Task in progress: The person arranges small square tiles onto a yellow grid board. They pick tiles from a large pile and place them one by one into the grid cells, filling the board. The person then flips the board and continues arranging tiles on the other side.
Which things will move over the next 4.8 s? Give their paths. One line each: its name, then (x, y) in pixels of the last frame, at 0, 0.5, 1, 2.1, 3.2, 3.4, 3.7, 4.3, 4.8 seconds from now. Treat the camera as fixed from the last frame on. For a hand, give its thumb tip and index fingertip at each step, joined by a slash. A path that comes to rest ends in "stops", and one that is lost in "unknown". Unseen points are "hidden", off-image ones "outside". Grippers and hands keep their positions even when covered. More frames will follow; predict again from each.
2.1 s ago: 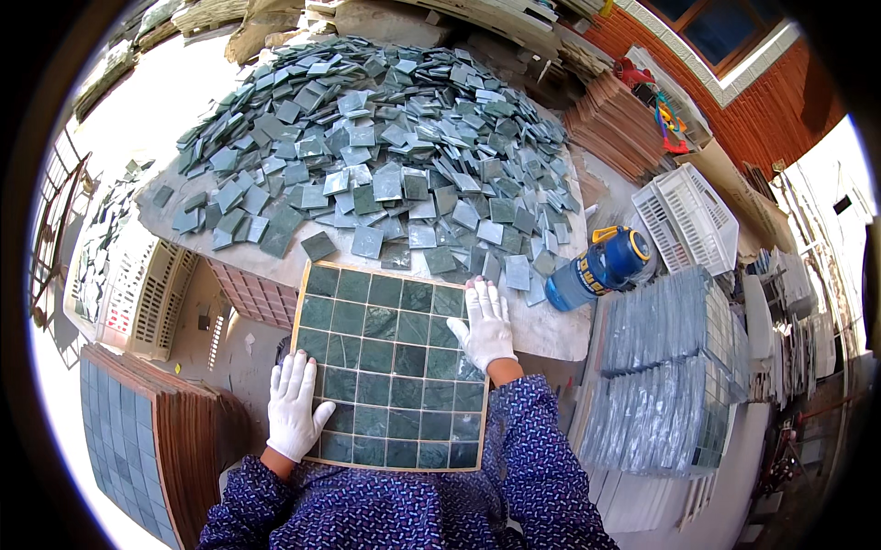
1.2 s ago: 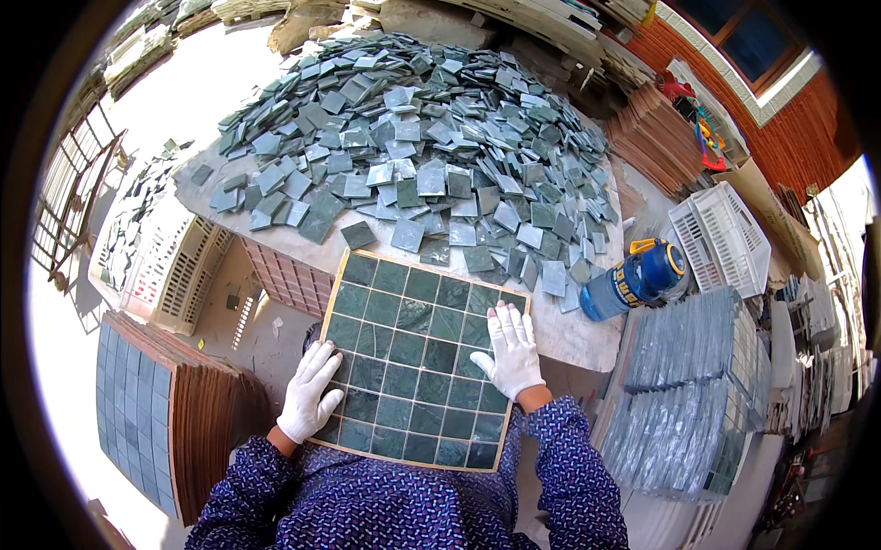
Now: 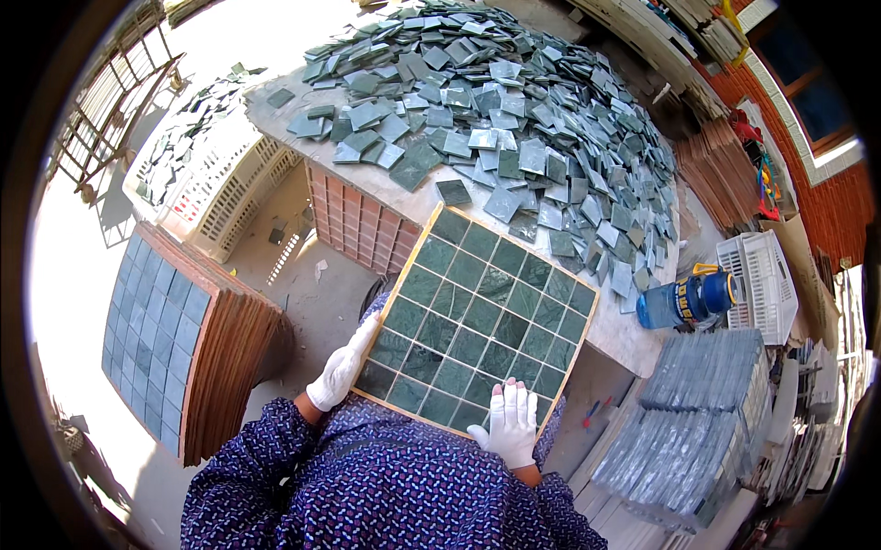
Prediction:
green square tile: (452, 301) (452, 301) (452, 301) (452, 304) (438, 422) (436, 441) (424, 443) (439, 430) (315, 280)
dark green square tile: (511, 330) (511, 330) (511, 330) (511, 330) (503, 364) (469, 439) (454, 443) (471, 424) (341, 288)
green square tile: (496, 425) (496, 425) (496, 425) (507, 408) (441, 441) (439, 443) (435, 446) (439, 420) (326, 307)
left hand: (358, 347)/(374, 320) (332, 333)/(352, 302) (394, 373)/(384, 322) (449, 310)/(458, 294) (442, 454)/(457, 432) (442, 455)/(455, 431) (431, 459)/(447, 429) (433, 391)/(462, 381) (289, 269)/(327, 259)
right hand: (465, 428)/(495, 384) (386, 413)/(390, 365) (538, 438)/(551, 427) (511, 411)/(517, 398) (506, 370)/(516, 353) (472, 429)/(474, 418) (451, 429)/(450, 419) (449, 427)/(464, 392) (432, 405)/(461, 355)

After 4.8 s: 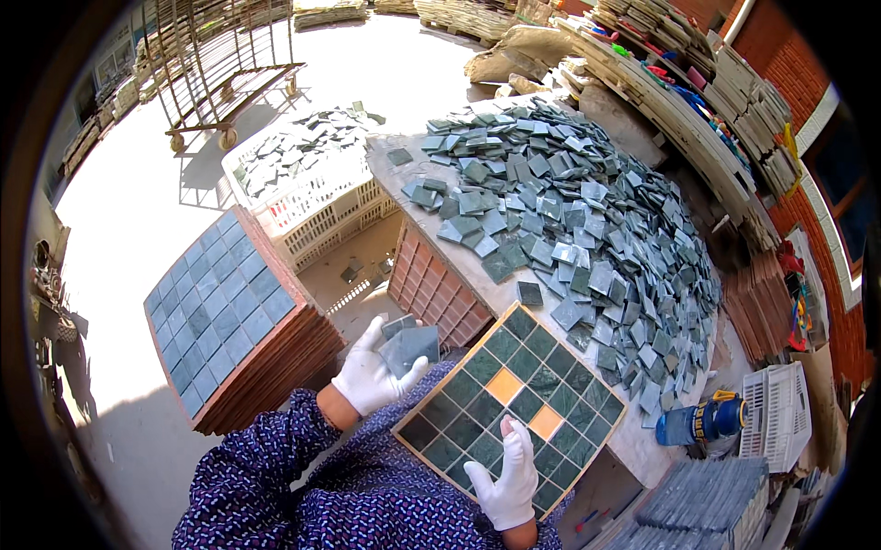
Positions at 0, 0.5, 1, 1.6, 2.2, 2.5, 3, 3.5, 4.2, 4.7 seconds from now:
green square tile: (512, 254) (512, 254) (512, 254) (508, 316) (501, 381) stops
green square tile: (580, 279) (580, 279) (580, 279) (594, 286) (543, 419) stops
green square tile: (498, 268) (498, 268) (498, 268) (498, 268) (498, 268) (498, 268) (499, 282) (528, 488) (524, 492) (521, 496)
left hand: (375, 311)/(413, 316) (381, 162)/(382, 168) (503, 278)/(501, 250) (514, 267)/(510, 244) (480, 395)/(504, 367) (486, 395)/(506, 373) (488, 295)/(491, 270) (494, 504)/(522, 480) (442, 413)/(454, 398) (413, 346)/(411, 335)
right hand: (464, 463)/(506, 427) (513, 445)/(529, 426) (542, 382)/(554, 364) (583, 299)/(604, 276) (533, 434)/(551, 414) (529, 431)/(549, 409) (533, 441)/(551, 422) (581, 467)/(599, 456) (490, 495)/(500, 487) (528, 471)/(556, 449)

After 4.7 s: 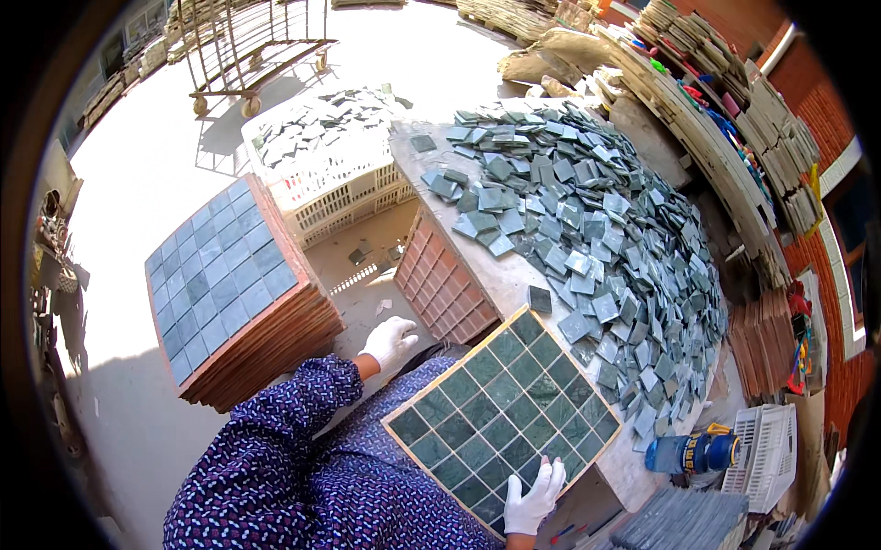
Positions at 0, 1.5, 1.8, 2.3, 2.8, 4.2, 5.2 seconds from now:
yellow grid board: (502, 415) (502, 415) (502, 415) (502, 415) hidden (667, 325) (533, 429)
orange-brown backing board: hidden (343, 259) (381, 305) (500, 429) (508, 412) (591, 383) hidden
left hand: (417, 338)/(416, 327) (310, 277)/(325, 246) (234, 348)/(279, 273) (437, 367)/(425, 373) (462, 358)/(458, 357) (494, 349)/(507, 325) (530, 332)/(551, 299)
right hand: (514, 480)/(547, 462) (553, 488)/(568, 476) (522, 465)/(547, 432) (538, 530)/(551, 517) (550, 495)/(550, 500) (610, 487)/(615, 474) (626, 453)/(656, 438)

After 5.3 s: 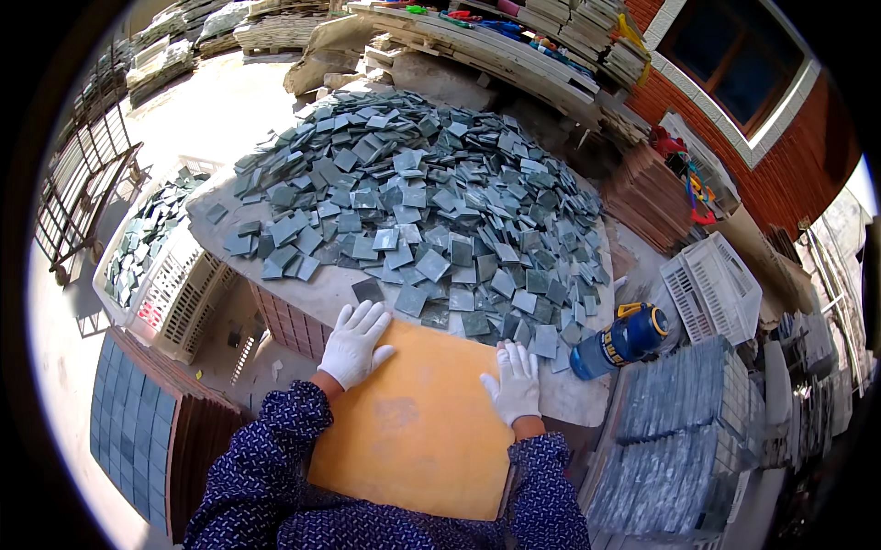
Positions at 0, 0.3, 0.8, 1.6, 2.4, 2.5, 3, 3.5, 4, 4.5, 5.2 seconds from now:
yellow grid board: (418, 418) (418, 418) (418, 416) (587, 200) (475, 237) stops
orange-brown backing board: hidden hidden hidden (405, 425) (419, 419) (419, 419) (419, 419) (419, 419) (419, 412) (415, 422) (420, 420)
left hand: (389, 341)/(383, 304) (389, 341)/(390, 312) (357, 360)/(333, 296) (323, 421)/(323, 398) (424, 378)/(422, 333) (429, 393)/(430, 346) (361, 491)/(360, 447) (398, 522)/(422, 489) (401, 461)/(396, 422) (336, 420)/(334, 411) (330, 483)/(329, 468)
right hand: (494, 372)/(512, 344) (488, 375)/(505, 350) (547, 394)/(569, 356) (595, 349)/(608, 321) (467, 360)/(481, 314) (446, 411)/(463, 362) (471, 456)/(500, 419) (474, 475)/(489, 452) (486, 490)/(517, 472) (513, 478)/(515, 470) (517, 473)/(529, 465)

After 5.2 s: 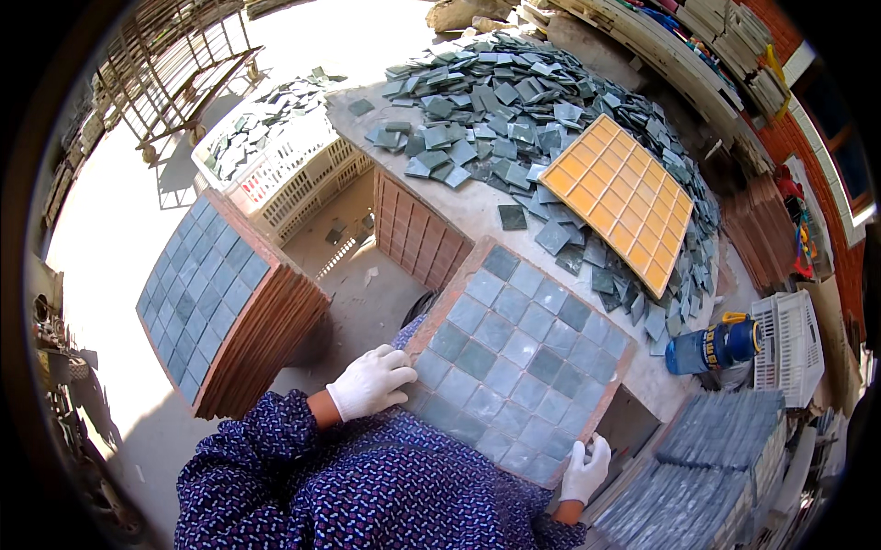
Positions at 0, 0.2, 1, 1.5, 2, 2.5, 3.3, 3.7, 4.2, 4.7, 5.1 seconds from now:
dark green square tile: (512, 217) (512, 217) (512, 217) (512, 217) (512, 217) (512, 217) (512, 217) (512, 217) (519, 218) (448, 349) (414, 395)
gray-green square tile: (414, 396) (415, 399) (425, 411) (430, 405) (414, 399) (411, 396) (410, 395) (358, 251) hidden hidden hidden
left hand: (405, 396)/(412, 380) (405, 404)/(413, 388) (414, 413)/(412, 401) (418, 411)/(421, 382) (391, 396)/(390, 365) (380, 415)/(389, 391) (399, 398)/(401, 370) (348, 233)/(352, 233) (348, 261)/(358, 254) (381, 405)/(387, 396) (383, 422)/(386, 417)
right hand: (580, 444)/(594, 440) (589, 442)/(607, 432) (447, 428)/(452, 425) (449, 418)/(453, 406) (431, 404)/(435, 388) (439, 393)/(435, 377) (411, 408)/(421, 393) (476, 334)/(483, 321) (508, 228)/(531, 219) (455, 356)/(447, 343) (423, 400)/(427, 380)

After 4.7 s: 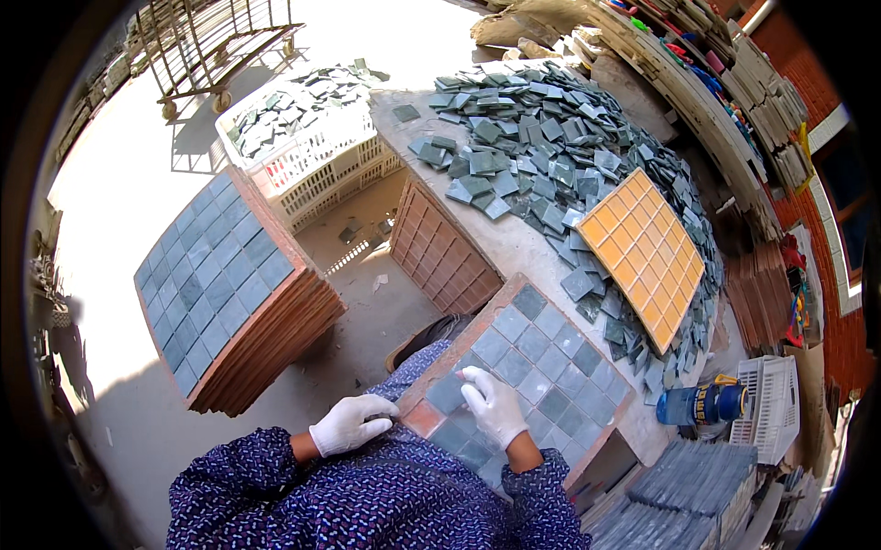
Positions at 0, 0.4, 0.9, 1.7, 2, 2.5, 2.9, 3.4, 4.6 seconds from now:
yellow grid board: (644, 256) (644, 256) (644, 256) (644, 256) (644, 256) (644, 256) (644, 256) (644, 256) (536, 392)
orange-brown backing board: (518, 385) (518, 385) (518, 385) (511, 373) (377, 306) (202, 290) (210, 274) (206, 277) (218, 285)
dark green square tile: (465, 379) (423, 418) (423, 420) (404, 424) (307, 423) hidden hidden hidden hidden
left hand: (388, 424)/(394, 415) (389, 441)/(392, 435) (402, 437)/(421, 414) (421, 338)/(430, 355) (252, 334)/(284, 328) (143, 353)/(160, 332) (141, 325)/(160, 326) (151, 317)/(164, 343) (445, 382)/(453, 357)
right hand: (469, 385)/(462, 371) (429, 423)/(435, 403) (538, 431)/(556, 416) (592, 455)/(586, 454) (538, 338)/(538, 313) (495, 366)/(496, 356) (500, 385)/(502, 375) (545, 349)/(541, 342) (488, 503)/(483, 493)

